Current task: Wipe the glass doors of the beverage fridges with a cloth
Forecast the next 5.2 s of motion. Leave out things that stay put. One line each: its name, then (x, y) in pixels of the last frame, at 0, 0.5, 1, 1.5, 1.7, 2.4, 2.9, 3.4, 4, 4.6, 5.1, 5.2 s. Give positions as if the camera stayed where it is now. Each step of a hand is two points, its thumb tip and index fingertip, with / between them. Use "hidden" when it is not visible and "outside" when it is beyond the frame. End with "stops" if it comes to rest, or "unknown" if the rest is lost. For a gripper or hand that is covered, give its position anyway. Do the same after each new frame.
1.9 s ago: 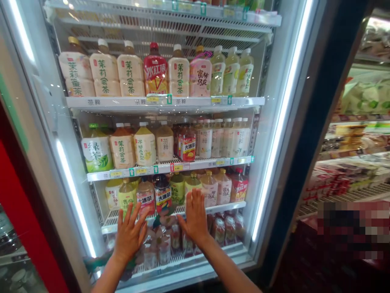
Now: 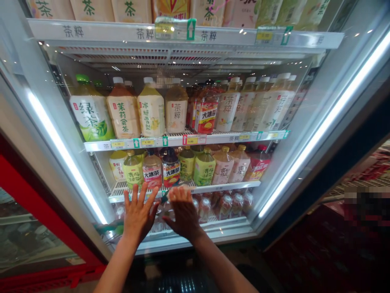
white cloth: (181, 195) (176, 196) (214, 187) (223, 186) (179, 195) (182, 192) (192, 199) (190, 194) (190, 166) (191, 158) (194, 139) (192, 143)
left hand: (156, 201)/(156, 189) (156, 202)/(157, 189) (156, 202)/(156, 189) (158, 202)/(157, 189) (160, 202)/(159, 188) (160, 201)/(160, 189) (160, 201)/(160, 188) (159, 205)/(160, 189) (160, 169)/(167, 152) stops
right hand: (163, 216)/(172, 191) (158, 218)/(169, 190) (195, 197)/(216, 180) (197, 192)/(217, 179) (170, 205)/(175, 188) (164, 213)/(175, 191) (179, 212)/(194, 193) (168, 209)/(181, 187) (167, 186)/(175, 163) (164, 186)/(176, 157) (162, 168)/(180, 136) (160, 170)/(179, 139)

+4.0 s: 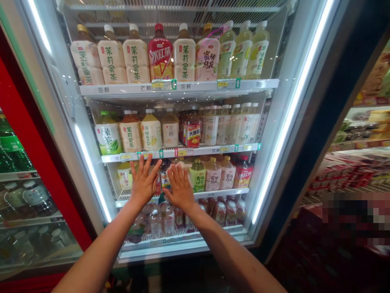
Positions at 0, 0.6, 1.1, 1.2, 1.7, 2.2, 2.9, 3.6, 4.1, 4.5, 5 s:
white cloth: (180, 172) (180, 166) (180, 152) (179, 154) (181, 153) (182, 200) (178, 169) (177, 158) (173, 190) (177, 176) (198, 146)
right hand: (163, 188)/(168, 170) (160, 187)/(169, 165) (158, 173)/(170, 150) (157, 175)/(169, 152) (160, 174)/(173, 152) (166, 216)/(170, 196) (158, 190)/(168, 168) (158, 183)/(169, 158) (157, 212)/(162, 186) (157, 201)/(163, 176) (177, 164)/(190, 145)

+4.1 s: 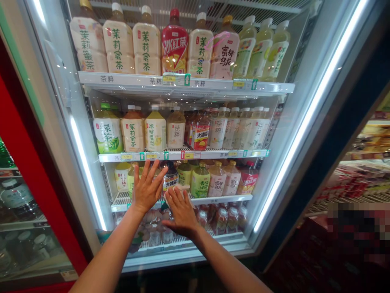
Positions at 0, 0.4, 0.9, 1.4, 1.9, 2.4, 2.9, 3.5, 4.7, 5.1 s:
white cloth: (178, 195) (182, 181) (211, 149) (223, 161) (226, 185) (222, 190) (230, 172) (229, 172) (227, 171) (218, 181)
left hand: (162, 180)/(167, 167) (163, 180)/(167, 167) (161, 179)/(166, 167) (188, 183)/(200, 169) (201, 176)/(215, 162) (202, 176)/(215, 162) (202, 177)/(215, 162) (202, 177)/(214, 162) (203, 177)/(215, 162) (196, 180)/(210, 166)
right hand: (159, 220)/(166, 190) (160, 207)/(168, 180) (185, 168)/(204, 147) (201, 177)/(215, 158) (206, 194)/(218, 179) (204, 197)/(217, 182) (206, 185)/(222, 170) (205, 187)/(223, 171) (207, 183)/(223, 167) (202, 194)/(213, 177)

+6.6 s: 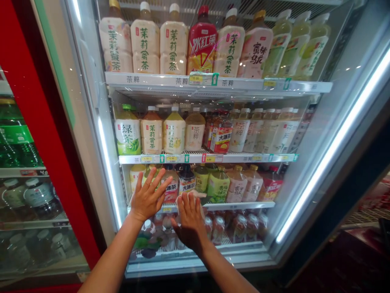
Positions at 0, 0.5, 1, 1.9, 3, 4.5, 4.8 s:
white cloth: (190, 201) (195, 187) (201, 162) (202, 209) (220, 202) (273, 173) (257, 204)
left hand: (164, 190)/(172, 178) (164, 190)/(172, 178) (164, 189)/(172, 178) (163, 190)/(172, 178) (200, 194)/(212, 180) (216, 204)/(235, 192) (244, 191)/(265, 179)
right hand: (174, 213)/(180, 194) (174, 204)/(182, 183) (175, 183)/(188, 160) (181, 220)/(188, 198) (201, 213)/(212, 195) (244, 185)/(267, 168) (236, 207)/(255, 193)

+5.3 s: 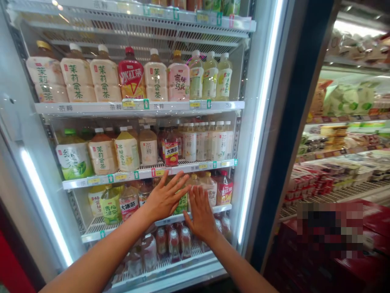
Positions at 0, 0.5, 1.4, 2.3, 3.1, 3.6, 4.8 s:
white cloth: (199, 194) (150, 168) (103, 101) (83, 131) (170, 117) (177, 110) (173, 137)
left hand: (179, 200)/(190, 185) (118, 176)/(118, 156) (72, 183)/(59, 161) (75, 181)/(61, 161) (137, 171)/(141, 152) (140, 164)/(145, 144) (146, 182)/(150, 165)
right hand: (189, 202)/(195, 185) (143, 192)/(140, 166) (86, 152)/(83, 112) (92, 173)/(72, 144) (149, 147)/(156, 113) (152, 136)/(165, 102) (156, 156)/(164, 133)

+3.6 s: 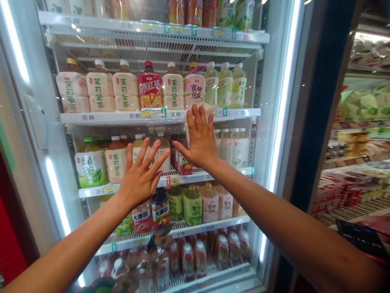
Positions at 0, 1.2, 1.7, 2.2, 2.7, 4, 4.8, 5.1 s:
white cloth: (200, 117) (195, 144) (193, 176) (192, 222) (190, 237) (153, 123) (133, 150) (157, 178)
left hand: (161, 172)/(170, 152) (165, 191)/(171, 173) (164, 191)/(170, 173) (165, 191)/(170, 173) (164, 191)/(171, 173) (165, 151)/(169, 124) (147, 174)/(151, 150) (163, 193)/(170, 172)
right hand: (172, 144)/(188, 110) (175, 164)/(187, 140) (174, 196)/(183, 175) (172, 234)/(182, 214) (171, 247)/(179, 225) (189, 170)/(188, 145) (186, 180)/(182, 159) (181, 189)/(174, 172)

